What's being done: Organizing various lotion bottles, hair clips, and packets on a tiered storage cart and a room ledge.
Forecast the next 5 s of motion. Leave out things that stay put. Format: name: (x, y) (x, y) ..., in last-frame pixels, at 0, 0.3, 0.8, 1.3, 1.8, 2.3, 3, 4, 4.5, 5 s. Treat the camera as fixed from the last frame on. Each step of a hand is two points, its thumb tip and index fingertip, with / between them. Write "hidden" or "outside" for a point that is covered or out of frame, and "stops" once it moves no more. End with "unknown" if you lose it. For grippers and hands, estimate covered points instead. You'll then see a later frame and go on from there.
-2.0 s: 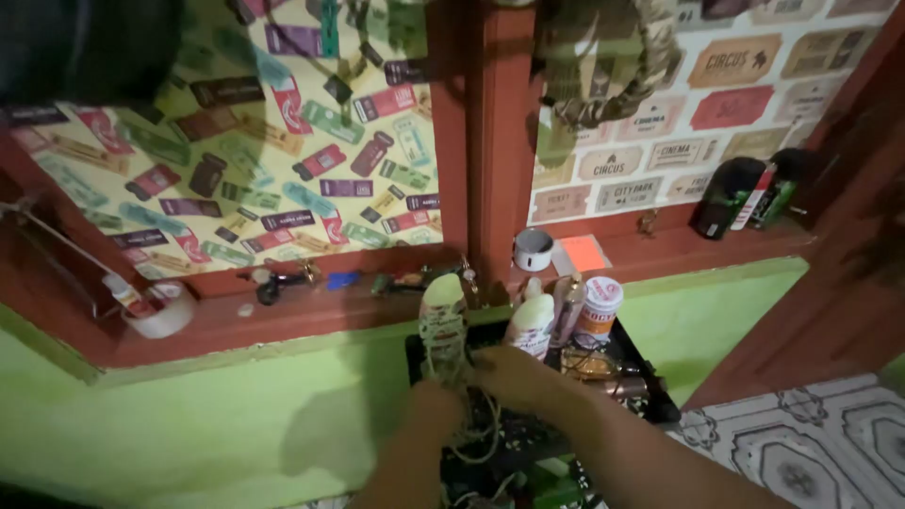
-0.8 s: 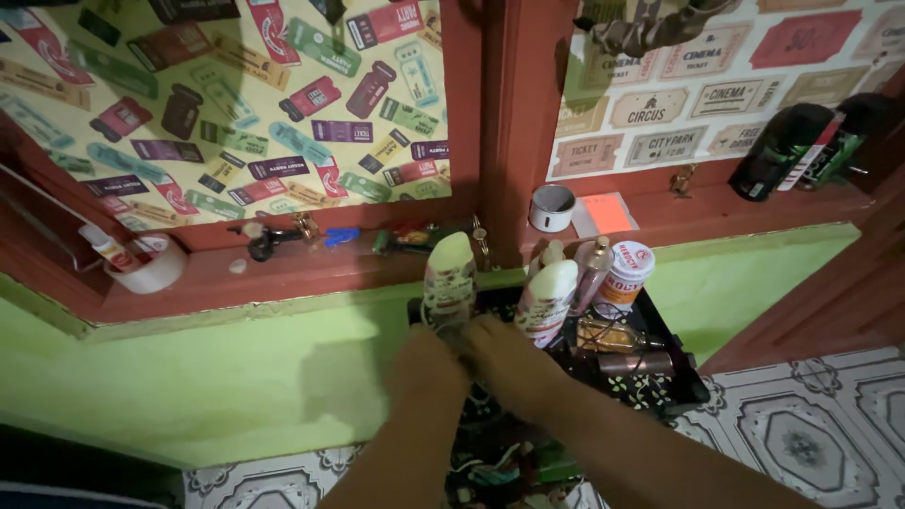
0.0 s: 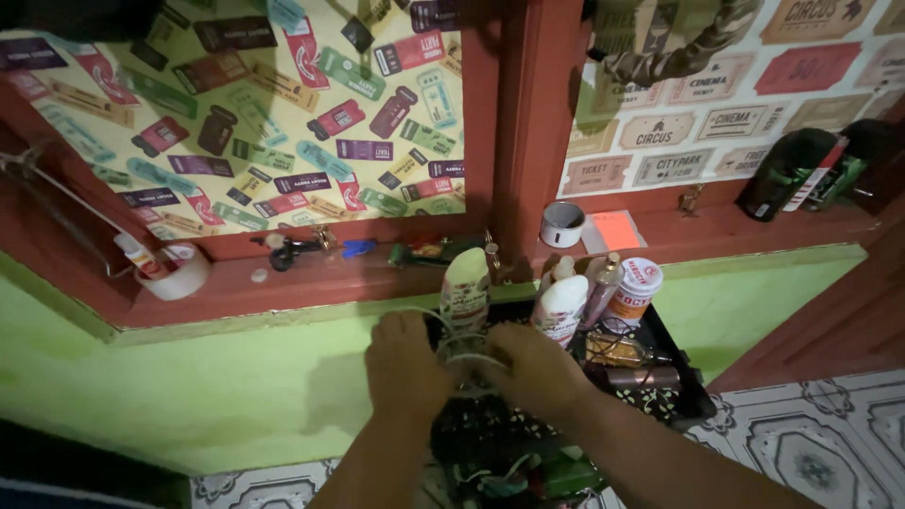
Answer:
white charging cable: (455, 353) (472, 371) (466, 364) (473, 351) (477, 357) (492, 364) (496, 282) (503, 157) (475, 254) (496, 336)
left hand: (461, 364)/(422, 326) (451, 357)/(412, 352) (433, 362)/(430, 346) (477, 382)/(477, 382) (483, 404)/(460, 392) (519, 348)/(472, 295) (486, 238)/(491, 254) (480, 183)/(469, 201) (469, 188)/(456, 203) (481, 264)/(488, 258)
right hand: (484, 368)/(497, 363) (485, 352)/(503, 359) (489, 360)/(499, 367) (506, 375)/(506, 373) (504, 387)/(520, 381) (474, 316)/(484, 305) (529, 165)/(517, 153) (498, 353)/(512, 294) (563, 253)/(569, 260) (571, 192)/(579, 204)

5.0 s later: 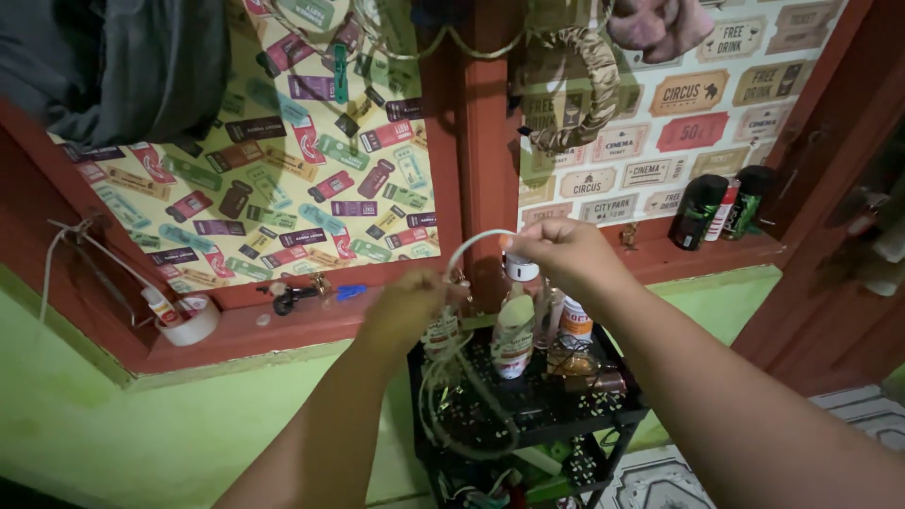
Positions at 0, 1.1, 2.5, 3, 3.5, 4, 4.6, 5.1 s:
white charging cable: (464, 353) (465, 278) (480, 262) (488, 256) (485, 248) (459, 247) (468, 247) (474, 243)
left hand: (453, 302)/(458, 298) (445, 261)/(452, 268) (446, 231)/(460, 244) (461, 229)/(467, 264) (456, 228)/(462, 259) (477, 237)/(445, 222) (474, 236)/(440, 201) (435, 209)/(452, 244)
right hand: (504, 244)/(513, 252) (506, 255)/(500, 271) (494, 257)/(485, 262) (533, 248)/(508, 237) (498, 254)/(498, 252) (483, 245)/(458, 245) (468, 242)/(443, 231) (509, 207)/(502, 212)

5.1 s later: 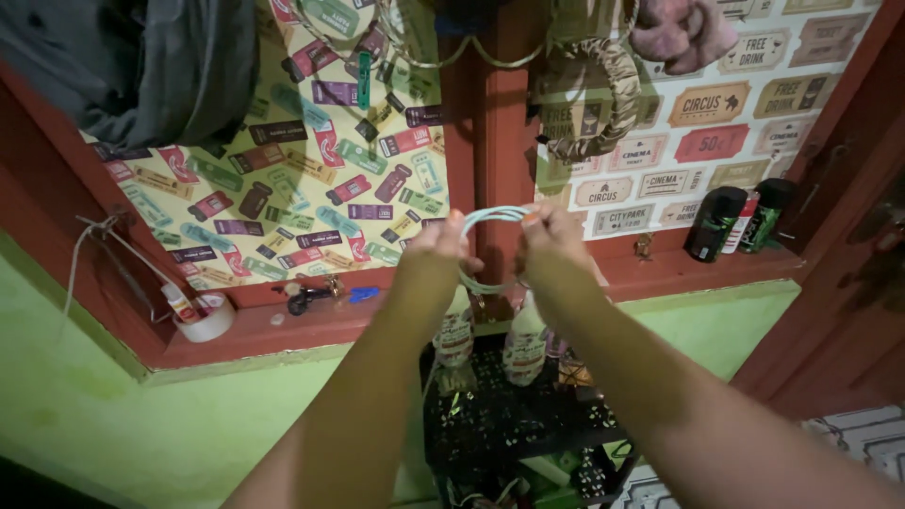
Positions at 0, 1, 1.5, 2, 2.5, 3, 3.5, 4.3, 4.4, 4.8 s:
white charging cable: (495, 247) (490, 231) (497, 230) (519, 182) (501, 210) (504, 240) (508, 216) (513, 215) (501, 213) (464, 242)
left hand: (457, 213)/(472, 248) (472, 176)/(485, 215) (470, 177)/(479, 211) (474, 198)/(487, 217) (472, 228)/(477, 235) (522, 214)/(492, 195) (460, 182)/(479, 222) (501, 201)/(489, 222) (482, 194)/(478, 215) (420, 205)/(437, 233)
right hand: (531, 213)/(524, 217) (506, 224)/(505, 234) (472, 277)/(468, 243) (495, 214)/(512, 200) (488, 252)/(513, 234) (521, 237)/(507, 239) (517, 221)/(507, 228) (558, 200)/(544, 205) (531, 222)/(523, 221) (464, 274)/(471, 283)

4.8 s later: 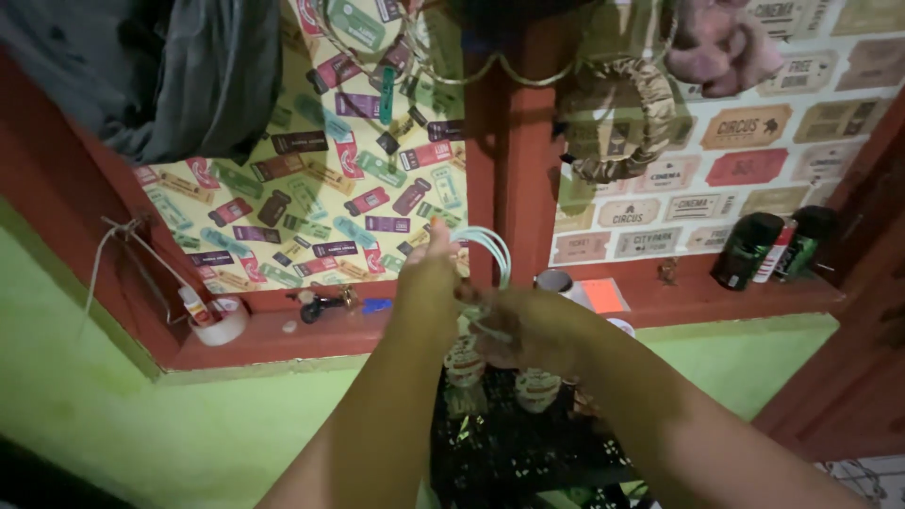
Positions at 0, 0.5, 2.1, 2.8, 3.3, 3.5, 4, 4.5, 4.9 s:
white charging cable: (481, 262) (458, 393) (480, 444) stops
thin black cable: (596, 404) (596, 404) (596, 404) (596, 404) (610, 402) (616, 389) (656, 335) (644, 277) (511, 348)
left hand: (436, 219)/(452, 248) (430, 396)/(440, 386) (458, 390)/(461, 422) (546, 364)/(550, 383) (589, 371)/(585, 377) (590, 389)/(585, 381) (612, 352)/(608, 346) (613, 315)/(603, 305) (497, 275)/(496, 280)
right hand: (478, 295)/(485, 303) (496, 430)/(495, 416) (510, 406)/(521, 402) (635, 389)/(641, 385) (609, 412)/(610, 392) (617, 395)/(618, 389) (619, 286)/(620, 294) (624, 213)/(618, 224) (504, 294)/(514, 309)

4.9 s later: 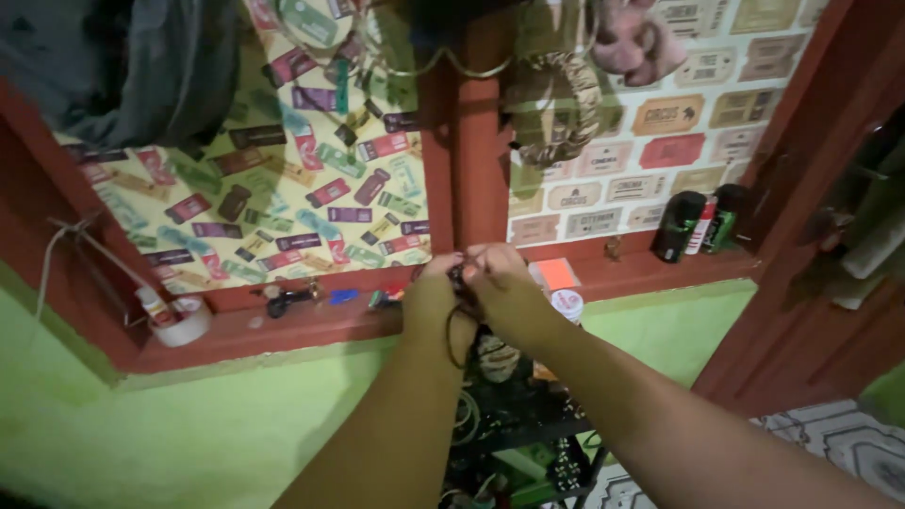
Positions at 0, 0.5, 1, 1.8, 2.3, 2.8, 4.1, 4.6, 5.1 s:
thin black cable: (458, 304) (409, 278) (424, 355) (439, 414) (460, 414) (463, 414) (466, 384) (490, 247) (427, 269)
left hand: (451, 256)/(452, 263) (360, 241)/(401, 257) (425, 351)/(418, 371) (444, 455)/(434, 415) (444, 458)/(418, 399) (470, 399)/(443, 365) (470, 371)/(453, 330) (457, 371)/(433, 329) (388, 383)/(377, 377)
right hand: (456, 269)/(466, 283) (408, 301)/(420, 295) (434, 351)/(438, 342) (438, 427)/(434, 416) (496, 405)/(509, 419) (519, 399)/(531, 409) (523, 356)/(531, 360) (533, 275)/(536, 280) (505, 274)/(503, 279)

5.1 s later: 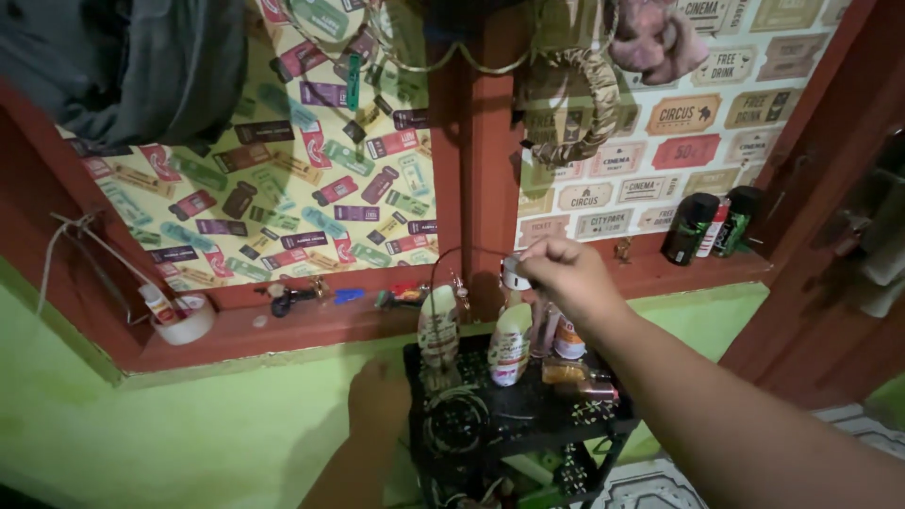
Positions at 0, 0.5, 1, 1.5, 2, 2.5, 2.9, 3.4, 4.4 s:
thin black cable: (450, 262) (457, 379) (469, 415) (461, 425) (473, 413) (473, 413) (473, 413) (473, 413) hidden
left hand: (400, 376)/(388, 370) (421, 378)/(419, 371) (446, 402)/(447, 410) (435, 388)/(435, 395) (457, 410)/(453, 397) (486, 471)/(473, 419) (471, 450)/(448, 434) (476, 433)/(456, 425) (500, 344)/(486, 324)
right hand: (526, 268)/(523, 272) (481, 370)/(486, 363) (508, 417)/(507, 421) (510, 432)/(514, 428) (574, 402)/(571, 388) (502, 372)/(532, 352) (493, 358)/(527, 322) (505, 365)/(528, 326) (515, 373)/(535, 355)

